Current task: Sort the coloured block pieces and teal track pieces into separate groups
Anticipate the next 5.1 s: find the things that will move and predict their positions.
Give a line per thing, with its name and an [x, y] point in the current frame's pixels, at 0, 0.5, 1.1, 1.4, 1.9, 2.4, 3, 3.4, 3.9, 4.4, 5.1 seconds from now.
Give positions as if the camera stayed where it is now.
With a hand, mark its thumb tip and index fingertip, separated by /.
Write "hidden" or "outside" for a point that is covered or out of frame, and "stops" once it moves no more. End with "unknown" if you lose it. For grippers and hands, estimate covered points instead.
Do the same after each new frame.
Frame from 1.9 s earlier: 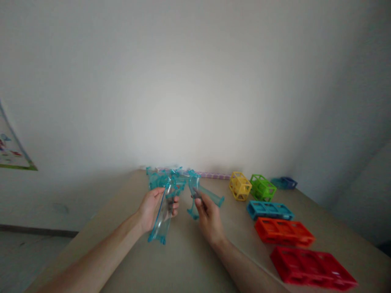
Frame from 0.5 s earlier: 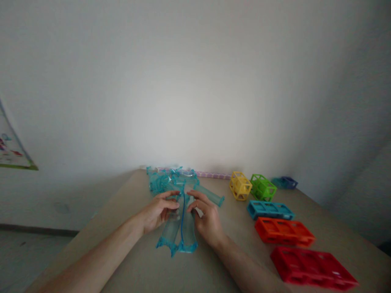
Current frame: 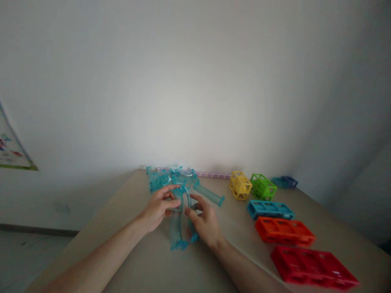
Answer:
teal wavy track piece: [178, 218] [180, 220] [176, 222] [174, 222] [176, 221] [182, 203] [224, 188] stops
teal wavy track piece: [189, 216] [187, 217] [183, 219] [181, 220] [183, 218] [186, 201] [225, 187] stops
teal straight track piece: [210, 194] [210, 194] [208, 191] [208, 189] [199, 193] [199, 196] [199, 196] [197, 195] [196, 198] [174, 219] [163, 219]
left hand: [182, 202]/[180, 187] [183, 203]/[181, 189] [179, 193]/[176, 194] [179, 193]/[176, 195] [177, 192]/[175, 195] [173, 186]/[169, 184] [178, 192]/[176, 190] [173, 194]/[173, 193] [169, 189]/[168, 191] [184, 204]/[183, 207] [173, 194]/[173, 198]
right hand: [188, 207]/[189, 195] [186, 208]/[186, 198] [210, 202]/[214, 187] [209, 202]/[212, 190] [199, 206]/[202, 199] [186, 214]/[185, 198] [218, 195]/[225, 192] [201, 200]/[200, 190] [200, 209]/[198, 199] [184, 214]/[181, 214] [188, 213]/[187, 195]

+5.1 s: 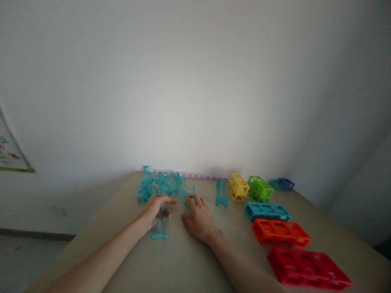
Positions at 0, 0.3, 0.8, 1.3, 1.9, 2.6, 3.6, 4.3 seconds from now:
teal straight track piece: [161, 221] [161, 221] [163, 221] [170, 218] [170, 214] [175, 207] [167, 210] [170, 200]
teal straight track piece: [181, 194] [182, 199] [188, 199] [188, 198] [186, 194] [177, 201] [172, 205] [173, 196]
left hand: [171, 197]/[171, 200] [171, 197]/[170, 200] [176, 196]/[178, 197] [176, 195]/[177, 196] [174, 193]/[175, 192] [169, 187]/[169, 178] [164, 183]/[163, 186] [162, 182]/[165, 182]
right hand: [186, 215]/[185, 197] [183, 216]/[184, 202] [190, 203]/[189, 209] [195, 200]/[188, 213] [194, 198]/[190, 208] [198, 197]/[191, 200] [183, 219]/[176, 208] [177, 215]/[176, 205]

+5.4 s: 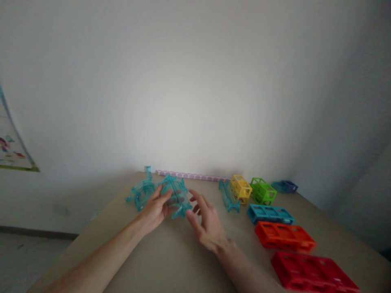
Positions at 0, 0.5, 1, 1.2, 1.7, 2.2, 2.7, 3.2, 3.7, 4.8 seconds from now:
teal straight track piece: [177, 199] [203, 188] [211, 192] stops
teal straight track piece: [180, 196] [204, 187] [212, 191] stops
teal curved track piece: [182, 203] [182, 203] [182, 203] [182, 203] [182, 202] [182, 198] [168, 207] [166, 211] [176, 208] [185, 214]
teal curved track piece: hidden hidden hidden hidden [172, 191] [172, 191] [172, 191] [168, 193] [166, 194] [166, 198]
teal curved track piece: hidden [176, 184] [176, 184] [176, 184] [176, 184] [176, 184] [176, 184] [181, 192] stops
left hand: [173, 190]/[171, 185] [177, 194]/[177, 184] [176, 193]/[176, 185] [173, 191]/[173, 186] [166, 190]/[165, 188] [166, 190]/[164, 185] [172, 194]/[170, 196] [171, 193]/[171, 197] [168, 194]/[167, 197] [162, 184]/[162, 185]
right hand: [188, 211]/[189, 190] [201, 201]/[205, 190] [211, 205]/[212, 197] [211, 204]/[212, 198] [186, 220]/[182, 213] [187, 210]/[186, 210] [184, 213]/[180, 206] [184, 222]/[181, 201] [184, 221]/[183, 200] [185, 208]/[182, 216]

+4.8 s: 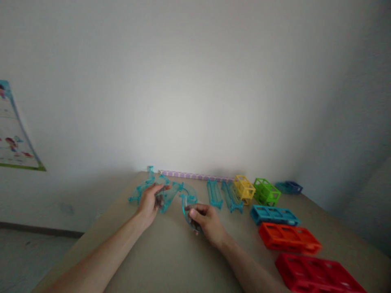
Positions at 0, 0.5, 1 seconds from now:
teal curved track piece: [188, 214] [197, 219] [190, 222]
teal curved track piece: [169, 198] [185, 218] [182, 224]
left hand: [166, 184]/[165, 185] [184, 204]/[188, 198] [184, 197]/[185, 198]
right hand: [189, 208]/[185, 216] [196, 199]/[189, 212] [191, 203]/[187, 219]

